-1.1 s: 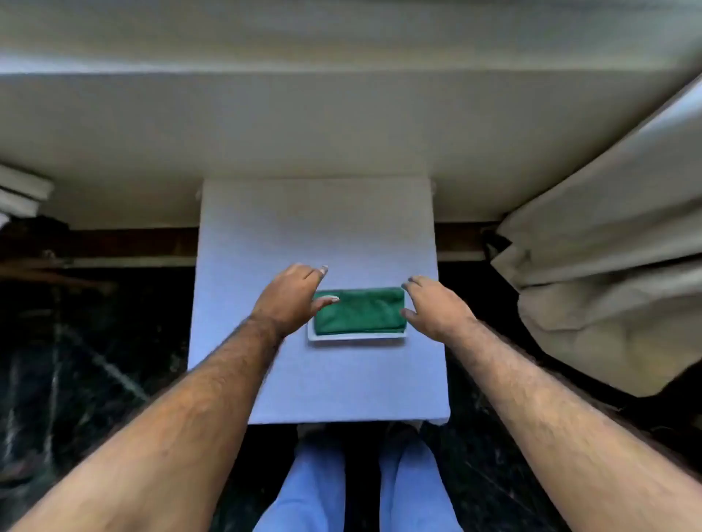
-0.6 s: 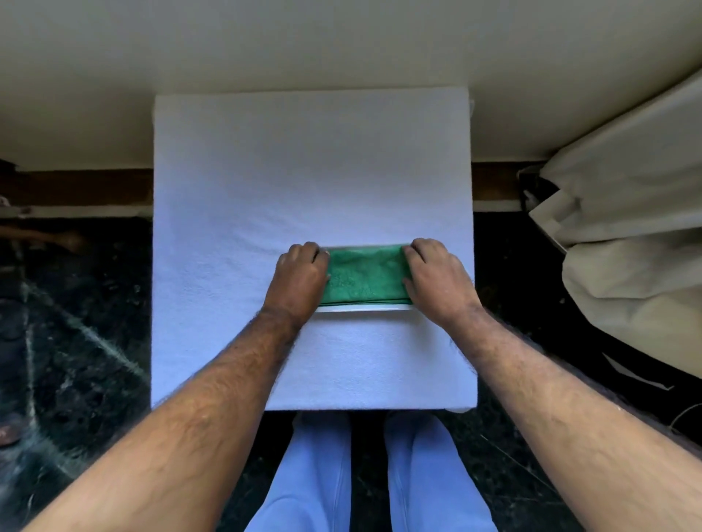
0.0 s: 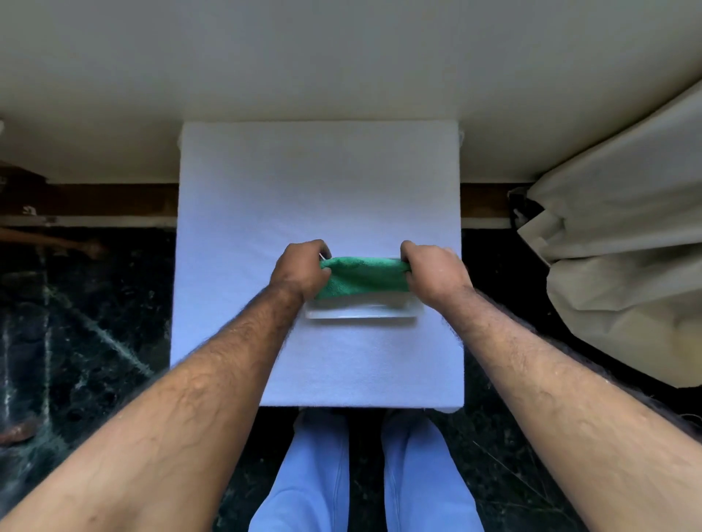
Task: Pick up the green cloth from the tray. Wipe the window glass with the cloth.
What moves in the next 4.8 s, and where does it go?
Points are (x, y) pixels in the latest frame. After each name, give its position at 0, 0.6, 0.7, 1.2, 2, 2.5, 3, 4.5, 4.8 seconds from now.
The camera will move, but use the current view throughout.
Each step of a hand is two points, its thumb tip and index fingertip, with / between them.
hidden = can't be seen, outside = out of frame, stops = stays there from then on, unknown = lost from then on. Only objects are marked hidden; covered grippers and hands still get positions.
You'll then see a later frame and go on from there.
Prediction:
folded green cloth: (364, 276) (364, 9) outside hidden hidden hidden hidden hidden hidden
left hand: (323, 270)/(327, 260) (255, 34)/outside outside unknown
right hand: (423, 268)/(411, 262) (492, 9)/(471, 3) outside unknown

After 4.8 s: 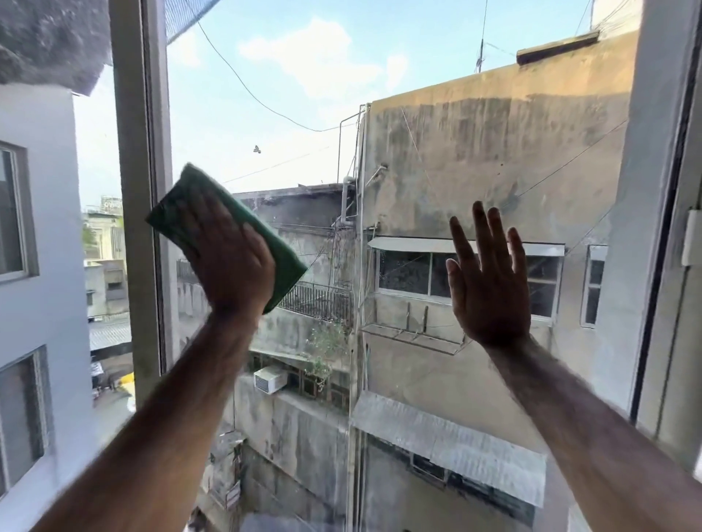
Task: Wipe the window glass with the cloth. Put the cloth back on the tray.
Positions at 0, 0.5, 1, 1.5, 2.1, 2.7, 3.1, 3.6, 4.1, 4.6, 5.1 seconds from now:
folded green cloth: (226, 238) (261, 325) (362, 329) (310, 189) (333, 273) (330, 275) (328, 273) (338, 261) (322, 399) outside outside
left hand: (242, 226)/(204, 195) (283, 318)/(261, 278) (381, 334)/(378, 286) (330, 181)/(305, 139) (311, 239)/(336, 219) (294, 228)/(305, 201) (297, 223)/(305, 201) (284, 219)/(277, 206) (244, 397)/(242, 385) outside outside
right hand: (456, 255)/(463, 213) (456, 254)/(463, 212) (457, 253)/(464, 211) (456, 255)/(462, 213) (456, 255)/(464, 212) (456, 255)/(463, 213) (449, 256)/(465, 214) (364, 309)/(368, 307) (377, 390)/(380, 397) outside outside

